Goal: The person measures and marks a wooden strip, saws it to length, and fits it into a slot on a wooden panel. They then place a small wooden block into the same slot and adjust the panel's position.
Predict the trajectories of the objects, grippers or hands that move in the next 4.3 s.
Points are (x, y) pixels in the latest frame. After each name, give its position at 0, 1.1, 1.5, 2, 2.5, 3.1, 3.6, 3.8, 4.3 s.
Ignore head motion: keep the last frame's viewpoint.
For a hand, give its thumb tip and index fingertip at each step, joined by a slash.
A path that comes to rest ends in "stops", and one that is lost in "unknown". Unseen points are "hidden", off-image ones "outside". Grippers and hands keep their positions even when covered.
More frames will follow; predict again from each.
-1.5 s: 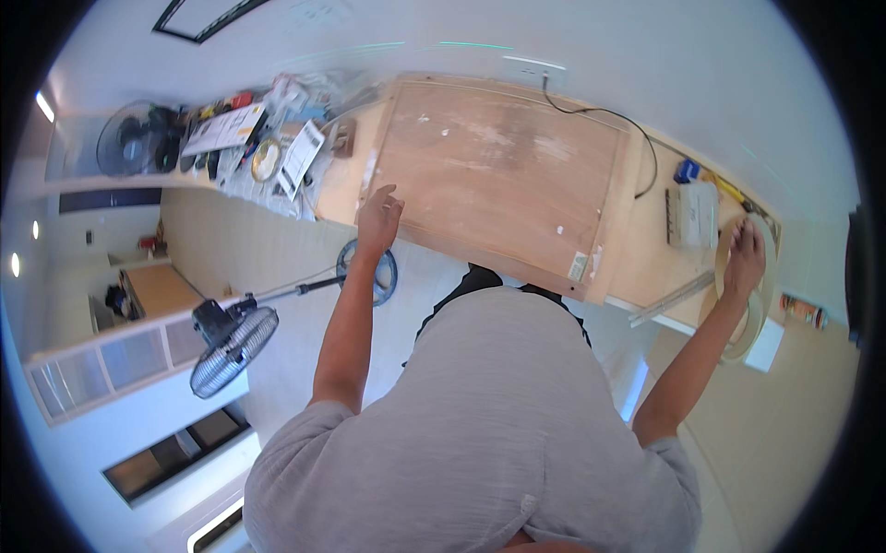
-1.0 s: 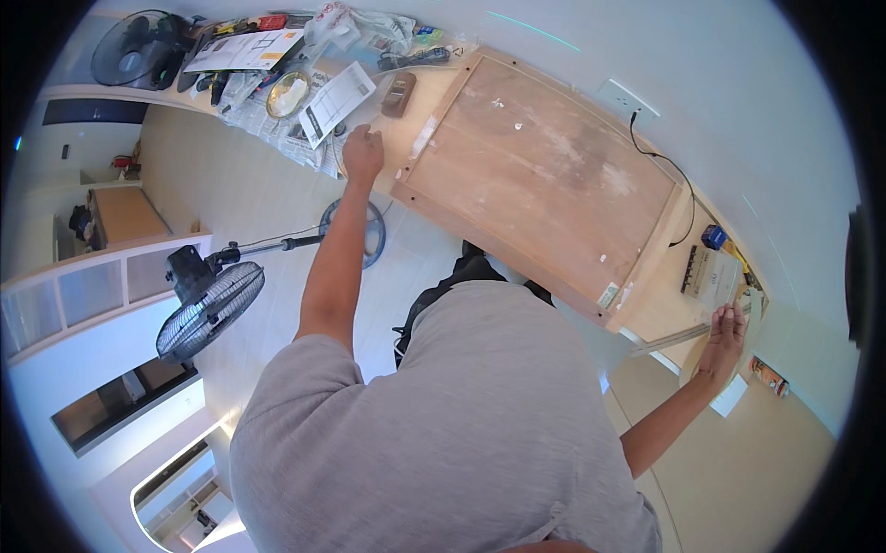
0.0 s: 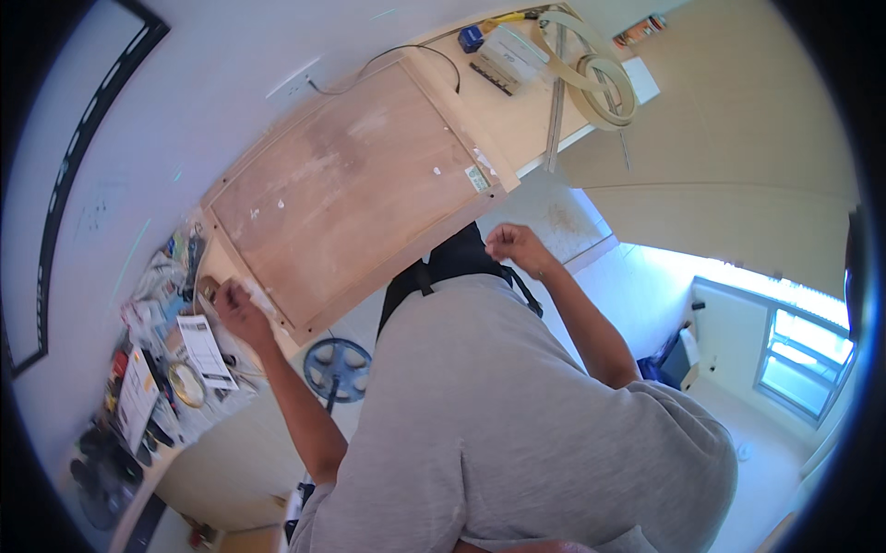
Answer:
left hand: (235, 286)/(233, 281) (518, 265)/(514, 248) (515, 271)/(509, 254) (545, 263)/(542, 250) (505, 261)/(496, 249) (467, 360)/(461, 359) (442, 355)/(435, 356) (386, 359)/(384, 361) (281, 346)/(269, 345)
right hand: (488, 249)/(488, 245) (573, 314)/(573, 313) (513, 368)/(510, 371) (540, 368)/(542, 371) (560, 362)/(559, 360) (594, 323)/(591, 322) (573, 284)/(570, 285) (558, 261)/(555, 264) (480, 195)/(478, 171)

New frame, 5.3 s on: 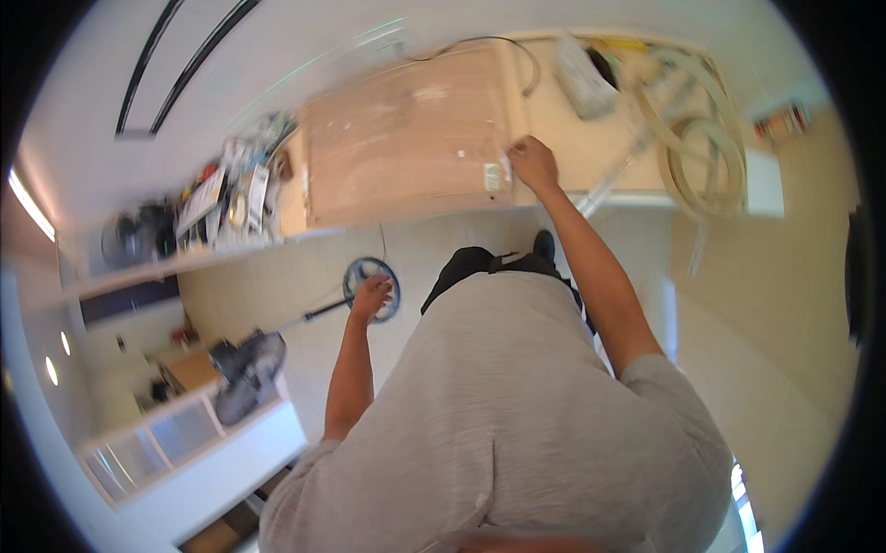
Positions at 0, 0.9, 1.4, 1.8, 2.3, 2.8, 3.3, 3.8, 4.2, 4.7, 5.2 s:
left hand: (390, 283)/(391, 281) (366, 219)/(381, 224) (383, 207)/(395, 216) (354, 226)/(360, 229) (336, 213)/(333, 217) (336, 218)/(337, 217) (338, 218)/(343, 216) (351, 228)/(354, 229) (327, 229)/(330, 228) (335, 214)/(329, 217) (331, 207)/(329, 207)
right hand: (508, 149)/(515, 148) (482, 161)/(487, 152) (427, 217)/(435, 190) (436, 212)/(441, 188) (432, 212)/(441, 187) (434, 214)/(441, 190) (426, 218)/(433, 193) (439, 223)/(443, 198) (437, 222)/(446, 199) (438, 224)/(443, 197) (463, 233)/(474, 218)

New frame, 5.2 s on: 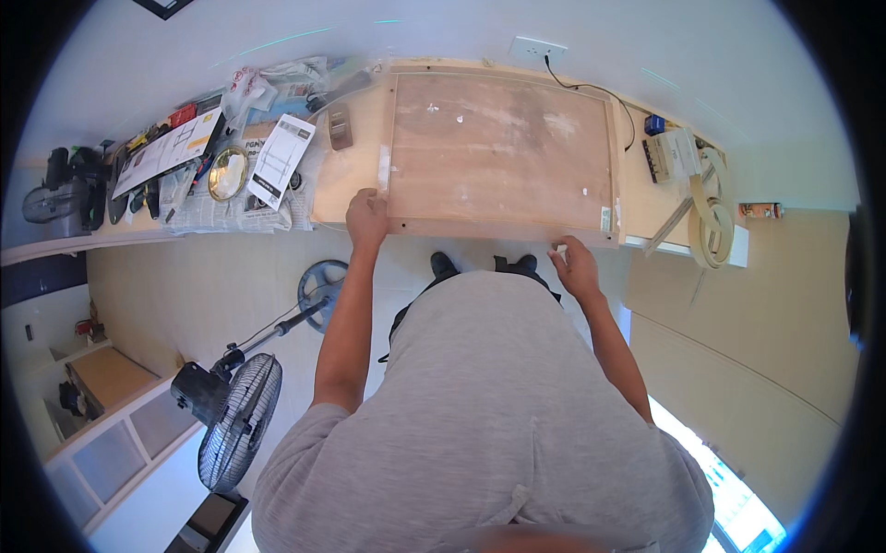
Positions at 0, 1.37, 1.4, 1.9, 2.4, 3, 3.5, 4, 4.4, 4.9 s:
framed wooden panel: (501, 152) (492, 157) (492, 157) (492, 157) (493, 152) (491, 156) (499, 155) (487, 165) (487, 176) (497, 170)
left hand: (385, 198)/(374, 197) (356, 236)/(358, 233) (353, 238)/(354, 235) (394, 302)/(391, 302) (414, 309)/(408, 308) (423, 285)/(420, 288) (428, 281)/(418, 283) (404, 314)/(405, 314) (372, 127)/(372, 137) (380, 96)/(382, 91)
right hand: (550, 256)/(560, 243) (610, 263)/(606, 264) (613, 259)/(610, 261) (619, 222)/(615, 219) (595, 176)/(597, 176) (592, 177)/(595, 179) (599, 122)/(600, 116) (588, 107)/(588, 105) (600, 110)/(598, 112) (612, 113)/(609, 114)

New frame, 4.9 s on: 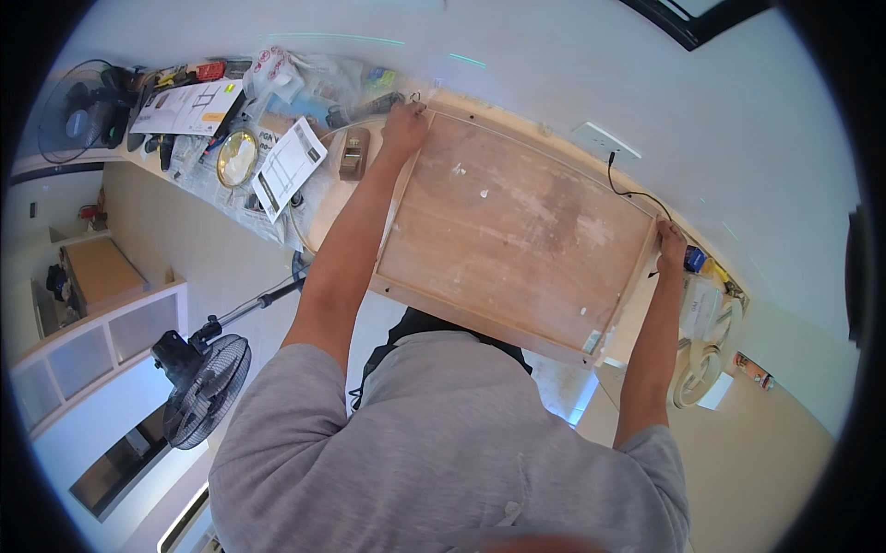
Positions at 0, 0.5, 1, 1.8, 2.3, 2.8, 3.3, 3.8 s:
framed wooden panel: (515, 232) (520, 229) (525, 236) (547, 240) (546, 238) (531, 241) (520, 235) (517, 231)
left hand: (418, 116)/(424, 108) (429, 119)/(430, 106) (430, 136)/(435, 130) (445, 152)/(439, 128) (444, 131)/(449, 124) (436, 133)/(448, 120) (409, 173)/(418, 146) (361, 305)/(354, 292)
right hand: (659, 217)/(656, 215) (663, 220)/(659, 219) (676, 230)/(673, 237) (691, 241)/(689, 244) (687, 242)/(688, 248) (684, 238)/(683, 245) (677, 225)/(675, 233) (669, 230)/(666, 229)

